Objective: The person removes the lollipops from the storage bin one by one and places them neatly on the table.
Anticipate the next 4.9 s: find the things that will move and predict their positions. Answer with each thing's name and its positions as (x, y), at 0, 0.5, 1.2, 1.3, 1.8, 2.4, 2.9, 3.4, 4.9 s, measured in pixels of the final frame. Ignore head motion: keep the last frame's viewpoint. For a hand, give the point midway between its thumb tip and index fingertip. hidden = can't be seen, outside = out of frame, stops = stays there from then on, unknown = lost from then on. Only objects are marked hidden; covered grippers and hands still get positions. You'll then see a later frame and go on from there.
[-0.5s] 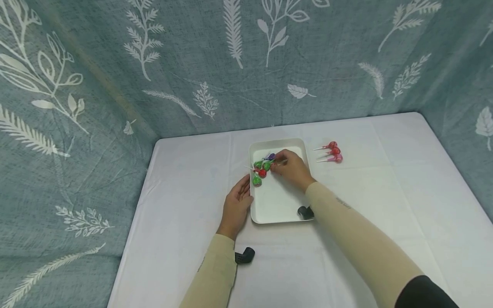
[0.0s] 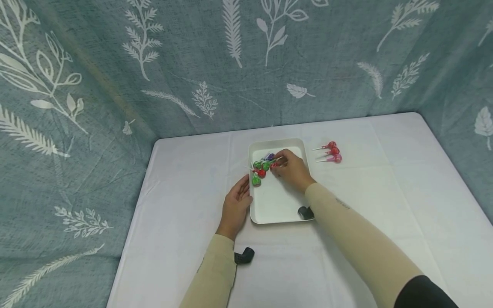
red lollipop: (275, 166) (277, 164) (278, 163) (278, 162) (281, 160) (283, 158) (289, 156) (294, 160) (318, 156)
right hand: (263, 163) (264, 164) (265, 162) (264, 162) (268, 160) (271, 158) (276, 155) (281, 159) (304, 155)

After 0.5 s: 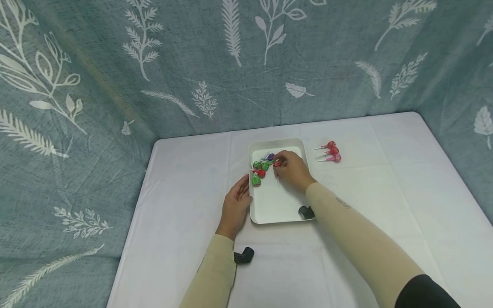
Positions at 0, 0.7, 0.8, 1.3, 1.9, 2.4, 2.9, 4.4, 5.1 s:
red lollipop: (277, 164) (278, 163) (278, 162) (281, 160) (284, 158) (289, 155) (294, 159) (318, 156) (329, 156)
right hand: (264, 164) (265, 162) (264, 162) (268, 160) (271, 158) (276, 155) (281, 159) (304, 154) (316, 155)

